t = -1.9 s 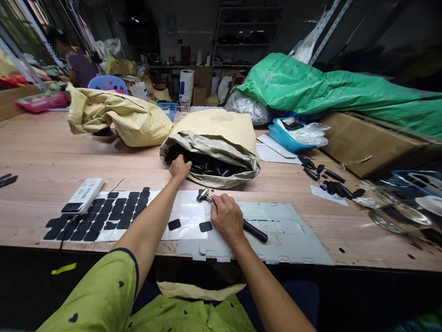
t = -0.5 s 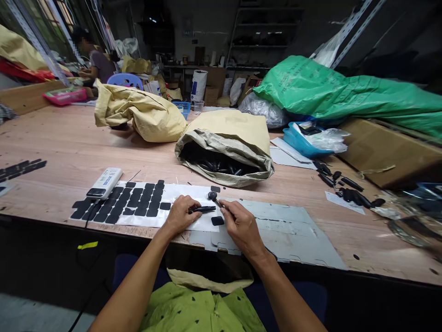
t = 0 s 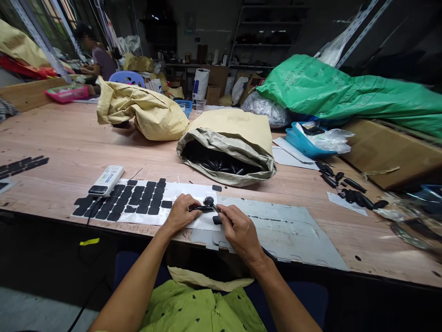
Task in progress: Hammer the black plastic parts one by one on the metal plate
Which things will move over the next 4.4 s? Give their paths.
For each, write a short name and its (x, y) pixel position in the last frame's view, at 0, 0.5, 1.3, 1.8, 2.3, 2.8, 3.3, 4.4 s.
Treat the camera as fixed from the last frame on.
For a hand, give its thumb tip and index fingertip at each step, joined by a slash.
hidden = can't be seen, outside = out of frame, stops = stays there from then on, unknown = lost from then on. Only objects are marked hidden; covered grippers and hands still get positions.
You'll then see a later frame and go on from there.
small hammer with black handle: (235, 227) (246, 222) (246, 210) (246, 210) (246, 210) (246, 210) (246, 210) (236, 231)
left hand: (199, 210)/(202, 208) (199, 211)/(201, 208) (200, 203)/(200, 210) (208, 270)/(212, 267) (239, 238)/(237, 239) (218, 164)/(214, 163) (204, 212)/(203, 208) (201, 212)/(203, 209)
right hand: (222, 213)/(215, 206) (229, 206)/(223, 199) (229, 196)/(227, 191) (229, 197)/(227, 191) (229, 197)/(227, 192) (229, 197)/(227, 191) (230, 197)/(227, 191) (219, 215)/(212, 207)

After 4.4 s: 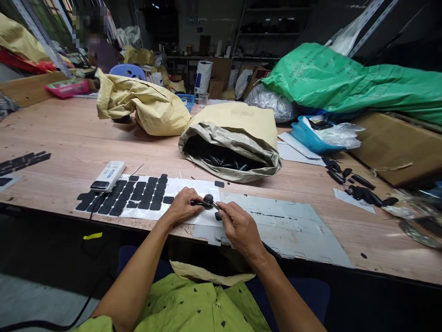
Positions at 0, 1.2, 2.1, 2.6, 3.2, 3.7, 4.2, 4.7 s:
small hammer with black handle: (238, 227) (246, 208) (246, 207) (245, 207) (246, 207) (246, 208) (248, 213) (232, 231)
black plastic part: hidden hidden hidden hidden (210, 167) (201, 206) (201, 205) (198, 203)
left hand: (203, 207)/(205, 205) (202, 197)/(197, 207) (207, 268)/(211, 261) (219, 169)/(224, 165) (211, 174)/(210, 170) (205, 210)/(205, 204) (205, 209)/(203, 204) (204, 208)/(202, 206)
right hand: (221, 211)/(214, 203) (227, 195)/(224, 190) (227, 195)/(224, 190) (227, 196)/(224, 191) (227, 196)/(224, 190) (227, 196)/(224, 190) (230, 197)/(226, 190) (218, 215)/(209, 201)

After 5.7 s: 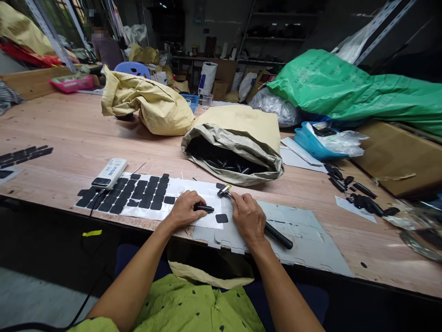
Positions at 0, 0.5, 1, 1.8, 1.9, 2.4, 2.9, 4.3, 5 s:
small hammer with black handle: (256, 218) (253, 216) (253, 216) (253, 216) (253, 216) (253, 215) (253, 216) (239, 232) (253, 215)
black plastic part: hidden hidden hidden hidden hidden (206, 177) (208, 209) (208, 209) (210, 219)
left hand: (205, 212)/(205, 208) (196, 200)/(203, 209) (204, 263)/(206, 255) (216, 163)/(216, 160) (215, 164)/(214, 162) (210, 179)/(206, 181) (209, 211)/(208, 206) (206, 212)/(206, 208) (210, 224)/(212, 221)
right hand: (236, 199)/(232, 192) (235, 201)/(232, 194) (234, 201)/(232, 194) (234, 201)/(232, 195) (234, 201)/(232, 195) (234, 200)/(232, 195) (233, 199)/(232, 196) (227, 214)/(220, 202) (234, 198)/(231, 192)

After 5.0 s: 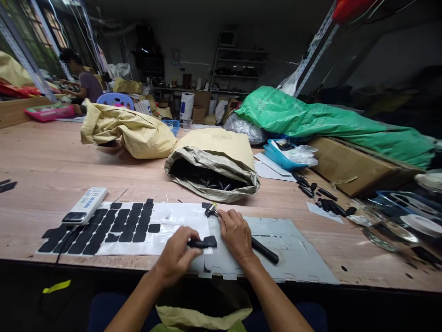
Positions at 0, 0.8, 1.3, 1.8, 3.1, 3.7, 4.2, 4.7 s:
small hammer with black handle: (242, 234) (243, 235) (243, 236) (244, 235) (243, 235) (245, 240) (223, 260) (227, 262)
black plastic part: hidden hidden hidden hidden (194, 219) (193, 231) stops
left hand: (199, 251)/(201, 247) (211, 327)/(217, 326) (176, 167)/(162, 160) unknown
right hand: (222, 218)/(219, 211) (222, 217)/(219, 212) (223, 217)/(219, 212) (222, 217)/(219, 212) (221, 217)/(219, 213) (225, 218)/(222, 217) (209, 243)/(203, 224) (213, 243)/(207, 225)

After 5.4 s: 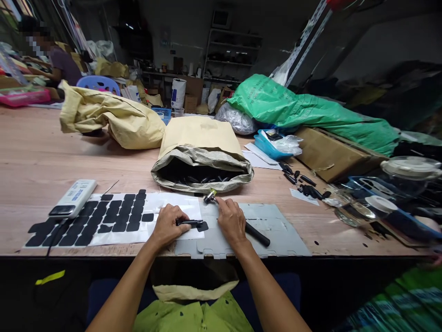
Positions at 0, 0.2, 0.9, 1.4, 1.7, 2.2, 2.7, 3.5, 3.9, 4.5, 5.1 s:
small hammer with black handle: (238, 219) (238, 219) (239, 219) (237, 219) (238, 219) (239, 220) (217, 238) (221, 247) (237, 226) stops
black plastic part: hidden hidden hidden hidden (189, 183) (188, 219) (186, 220) (184, 221) (187, 221) (199, 276) hidden
left hand: (189, 224)/(189, 223) (191, 226)/(191, 226) (202, 272)/(203, 263) (193, 182)/(194, 179) (186, 188)/(186, 186) (186, 221)/(186, 218) (185, 224)/(186, 219) (185, 223)/(186, 219) (185, 224)/(185, 220) (193, 275)/(196, 269) (195, 208)/(196, 200)
right hand: (223, 205)/(217, 198) (222, 206)/(217, 198) (222, 206)/(217, 198) (221, 205)/(217, 198) (221, 205)/(217, 198) (222, 207)/(219, 200) (202, 222)/(195, 213) (206, 228)/(199, 220) (219, 211)/(213, 203) stops

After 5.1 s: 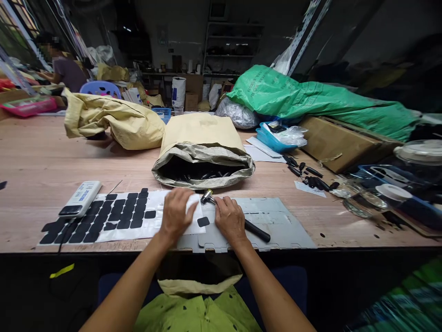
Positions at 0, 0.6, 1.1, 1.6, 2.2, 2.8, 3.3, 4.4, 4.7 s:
small hammer with black handle: (236, 218) (236, 217) (236, 218) (225, 231) (221, 237) (231, 216) stops
black plastic part: hidden (184, 185) (186, 217) (186, 217) (185, 217) (187, 218) hidden hidden hidden
black plastic part: hidden hidden hidden hidden hidden hidden hidden (171, 176) (190, 221)
left hand: (195, 204)/(195, 196) (181, 187)/(184, 184) (183, 219)/(187, 215) (184, 219)/(185, 216) (183, 218)/(186, 217) (184, 219)/(186, 217) (200, 276)/(203, 270) (174, 182)/(172, 181) (188, 224)/(188, 219)
right hand: (220, 206)/(215, 199) (220, 206)/(215, 199) (219, 206)/(216, 200) (210, 217)/(203, 207) (204, 223)/(197, 214) (214, 204)/(209, 199) (214, 205)/(209, 199) (214, 205)/(213, 201) (215, 203)/(215, 204)

